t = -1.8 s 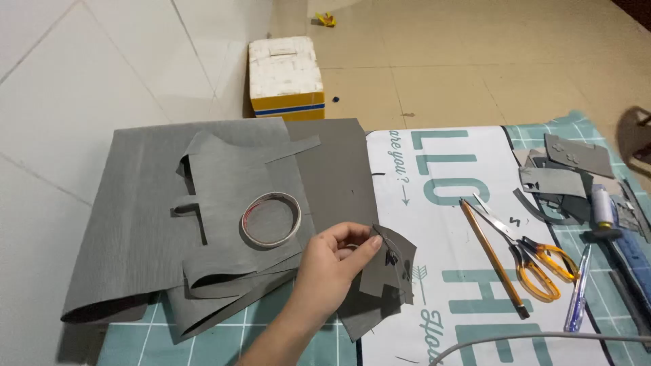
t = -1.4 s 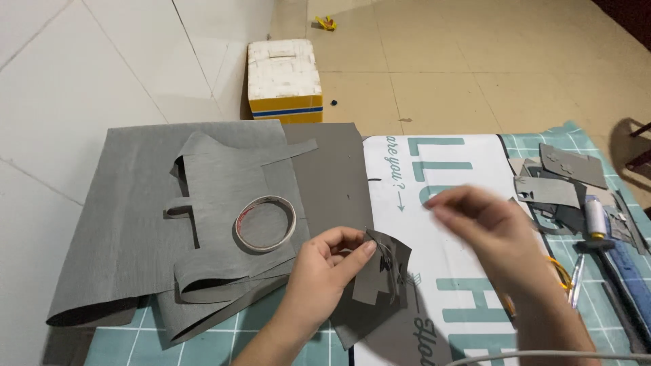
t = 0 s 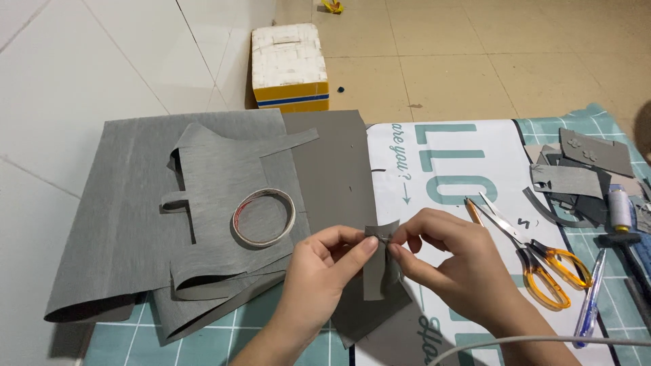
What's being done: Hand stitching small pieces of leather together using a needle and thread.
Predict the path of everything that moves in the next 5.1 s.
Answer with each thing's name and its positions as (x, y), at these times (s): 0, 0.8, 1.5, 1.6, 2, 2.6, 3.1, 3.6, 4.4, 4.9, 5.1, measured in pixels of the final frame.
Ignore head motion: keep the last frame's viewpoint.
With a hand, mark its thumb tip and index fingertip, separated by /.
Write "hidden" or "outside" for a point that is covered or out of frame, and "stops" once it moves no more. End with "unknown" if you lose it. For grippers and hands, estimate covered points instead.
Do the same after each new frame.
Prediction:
small gray leather piece with black bunny and leaf shapes: (381, 259) (384, 289) (394, 295) (395, 291) (398, 283) (380, 255) (382, 243) (380, 252) (388, 320) (378, 337) (373, 342)
sewing needle with white thread: (388, 241) (381, 248) (501, 175) (509, 171) (545, 155) hidden hidden hidden (514, 190) hidden hidden
left hand: (370, 247)/(376, 247) (383, 268)/(385, 271) (393, 285)/(396, 280) (390, 282)/(394, 276) (376, 274)/(383, 267) (355, 240)/(350, 211) (364, 241)/(371, 243) (351, 256)/(362, 219) (381, 295)/(397, 258) (378, 302)/(389, 255) (376, 307)/(394, 263)
right hand: (392, 260)/(399, 256) (387, 255)/(391, 257) (493, 173)/(483, 172) (507, 170)/(497, 170) (565, 154)/(556, 159) (400, 271)/(409, 263) (398, 268)/(399, 262) (419, 271)/(426, 262) (526, 175)/(564, 173) (581, 165)/(620, 163) (586, 166)/(623, 162)

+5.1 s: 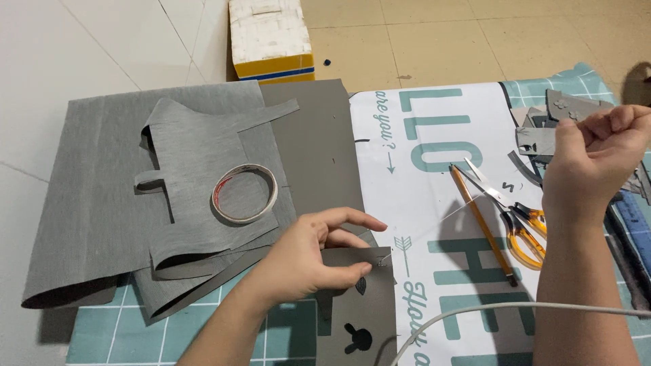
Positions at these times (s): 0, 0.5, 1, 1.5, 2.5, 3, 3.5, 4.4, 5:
small gray leather piece with black bunny and leaf shapes: (359, 308) (359, 311) (386, 254) (392, 262) (382, 250) (380, 249) (381, 246) (378, 255) (375, 260)
left hand: (361, 274)/(380, 231) (360, 279)/(382, 245) (357, 238)/(365, 204) (360, 237)/(363, 206) (2, 182)/(47, 116) unknown
right hand: (573, 128)/(609, 120) (605, 119)/(605, 128) (389, 225)/(391, 220) (384, 235)/(393, 240) (387, 230)/(385, 235) (383, 230)/(386, 232) (388, 225)/(389, 228) (385, 240)/(389, 246) (599, 122)/(582, 90)

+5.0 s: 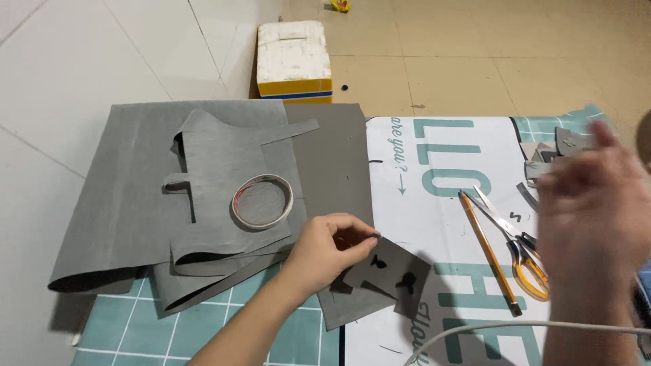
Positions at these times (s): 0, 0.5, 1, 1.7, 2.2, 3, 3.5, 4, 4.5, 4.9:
small gray leather piece with black bunny and leaf shapes: (390, 272) (368, 226) (382, 230) (383, 234) (388, 236) (389, 236) (389, 237) (391, 233) (403, 227) (397, 228)
left hand: (371, 247)/(376, 242) (343, 211)/(344, 204) (364, 223)/(369, 214) (366, 224)/(369, 217) (369, 227)/(372, 219) (370, 228)/(373, 218) (368, 227)/(373, 218) (373, 240)/(382, 222) (377, 250)/(391, 232) (374, 235)/(377, 224)
right hand: (613, 154)/(597, 124) (628, 194)/(600, 172) (404, 243)/(392, 228) (408, 241)/(403, 235) (406, 248)/(403, 246) (407, 248)/(403, 243) (404, 250)/(402, 244) (407, 251)/(402, 246) (406, 254)/(403, 247) (402, 251)/(399, 247)

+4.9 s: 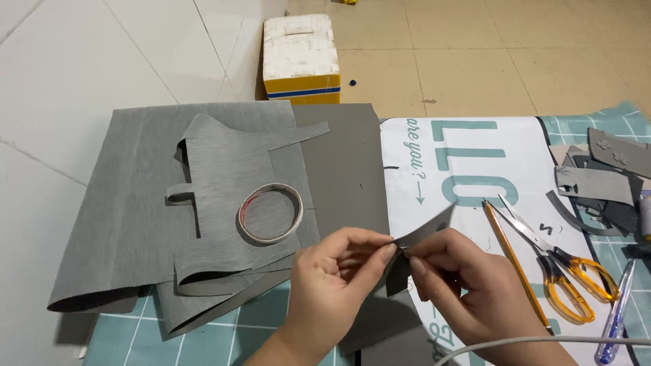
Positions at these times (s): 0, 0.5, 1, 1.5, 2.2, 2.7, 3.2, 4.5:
small gray leather piece with black bunny and leaf shapes: (412, 247) (409, 253) (411, 252) (410, 256) (411, 262) (396, 256) (407, 250) (377, 223)
sewing needle with white thread: (405, 252) (404, 254) (402, 252) (406, 259) (412, 266) (406, 259) (404, 252) (376, 327)
left hand: (387, 257)/(389, 245) (384, 254)/(389, 248) (380, 249)/(392, 252) (385, 256)/(398, 257) (393, 265)/(399, 263) (377, 247)/(387, 246) (390, 256)/(397, 249) (350, 218)/(350, 210)
right hand: (417, 271)/(413, 267) (416, 275)/(412, 270) (421, 272)/(411, 267) (426, 272)/(416, 268) (426, 275)/(423, 272) (419, 275)/(416, 281) (410, 266)/(408, 270) (386, 345)/(377, 341)

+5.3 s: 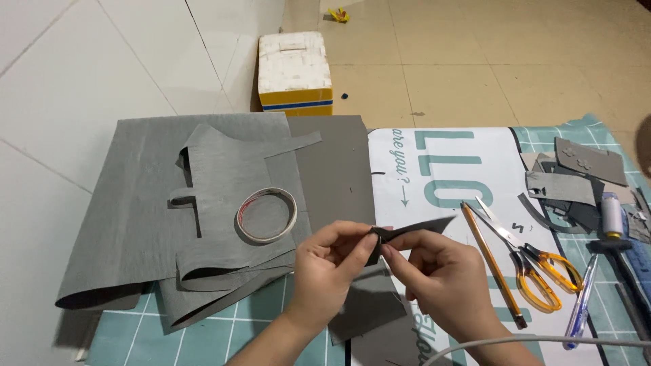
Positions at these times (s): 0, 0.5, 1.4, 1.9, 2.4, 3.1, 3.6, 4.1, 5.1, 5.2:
small gray leather piece with black bunny and leaf shapes: (402, 234) (367, 208) (362, 214) (407, 267) (396, 304) (397, 309) (402, 315) (394, 317) (374, 254) (373, 248)
sewing needle with white thread: (382, 249) (393, 242) (391, 245) (390, 247) (394, 249) (395, 244) (395, 252) (471, 181) (415, 236) (378, 252)
left hand: (371, 245)/(376, 233) (333, 214)/(334, 202) (332, 212)/(332, 201) (384, 265)/(386, 260) (385, 270)/(388, 268) (384, 273)/(383, 273) (387, 273)/(388, 271) (388, 283)/(389, 277) (363, 232)/(361, 230) (359, 228)/(359, 227)
right hand: (386, 258)/(389, 258) (400, 247)/(400, 249) (418, 246)/(419, 219) (398, 258)/(396, 248) (401, 253)/(402, 255) (401, 243)/(393, 243) (400, 247)/(395, 249) (488, 175)/(477, 186) (417, 236)/(416, 229) (388, 266)/(392, 257)

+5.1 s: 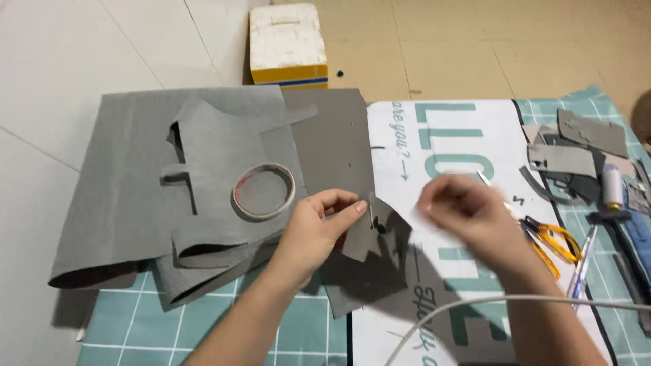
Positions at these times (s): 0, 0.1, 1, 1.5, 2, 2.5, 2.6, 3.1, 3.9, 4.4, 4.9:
small gray leather piece with black bunny and leaf shapes: (377, 229) (376, 223) (394, 198) (394, 197) (392, 199) (393, 203) (392, 203) (397, 203) (373, 288) (353, 310) (349, 312)
sewing needle with white thread: (418, 210) (381, 227) (386, 214) (385, 209) (389, 211) (387, 208) (386, 209) (385, 217) (565, 128) (588, 129) (627, 136)
left hand: (366, 207)/(364, 207) (363, 203)/(362, 203) (372, 223)/(367, 197) (373, 224)/(368, 199) (378, 230)/(376, 202) (380, 231)/(378, 200) (381, 231)/(378, 199) (381, 237)/(388, 203) (382, 258)/(385, 252) (377, 276)/(384, 271) (371, 277)/(381, 272)
right hand: (421, 210)/(420, 204) (392, 241)/(395, 232) (390, 229)/(393, 225) (393, 223)/(394, 215) (395, 224)/(398, 215) (394, 223)/(398, 207) (393, 224)/(395, 205) (391, 225)/(393, 223) (569, 132)/(554, 127) (599, 133)/(581, 123) (637, 144)/(618, 130)

